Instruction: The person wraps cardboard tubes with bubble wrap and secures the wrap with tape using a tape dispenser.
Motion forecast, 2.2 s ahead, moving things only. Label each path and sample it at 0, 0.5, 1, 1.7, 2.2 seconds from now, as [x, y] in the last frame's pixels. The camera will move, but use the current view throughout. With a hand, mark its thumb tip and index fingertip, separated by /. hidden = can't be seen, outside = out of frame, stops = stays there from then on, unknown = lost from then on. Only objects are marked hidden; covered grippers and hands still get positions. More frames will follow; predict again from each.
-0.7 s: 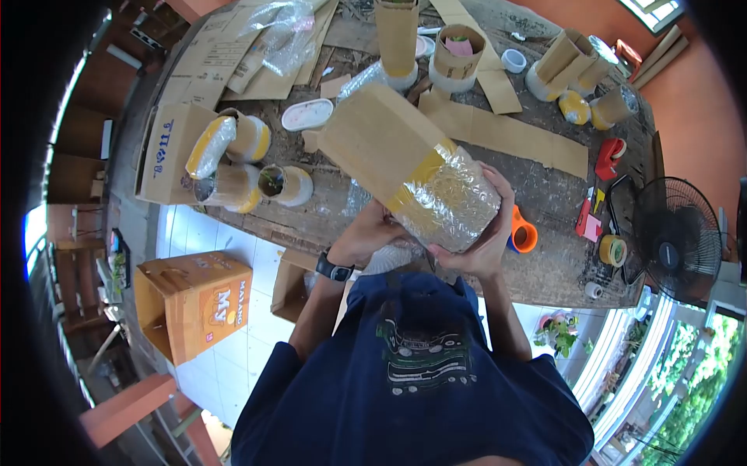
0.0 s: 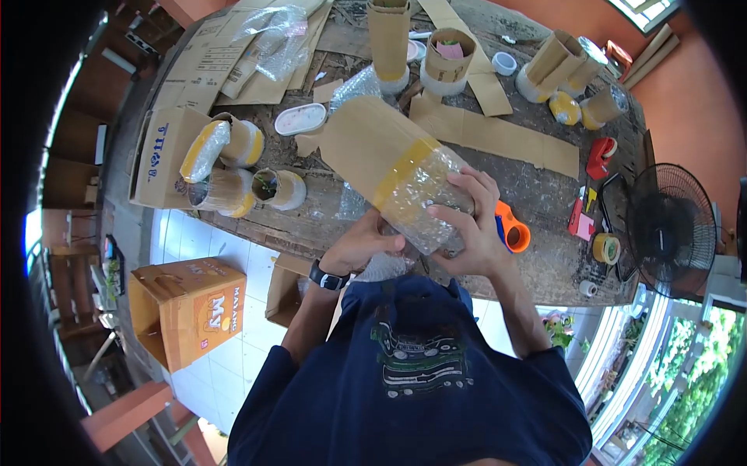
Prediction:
cardboard tube with yellow tape band: [394, 171] [381, 169] [413, 149] [388, 183] [436, 169]
strip of clear bubble wrap: [423, 212] [434, 210] [437, 212] [423, 222] [449, 224]
left hand: [405, 241]/[409, 208] [409, 255]/[405, 192] [407, 233]/[410, 222] [408, 256]/[403, 203] [434, 247]/[427, 218]
right hand: [433, 247]/[436, 207] [444, 267]/[474, 147] [428, 236]/[494, 168] [466, 268]/[499, 174] [493, 233]/[485, 187]

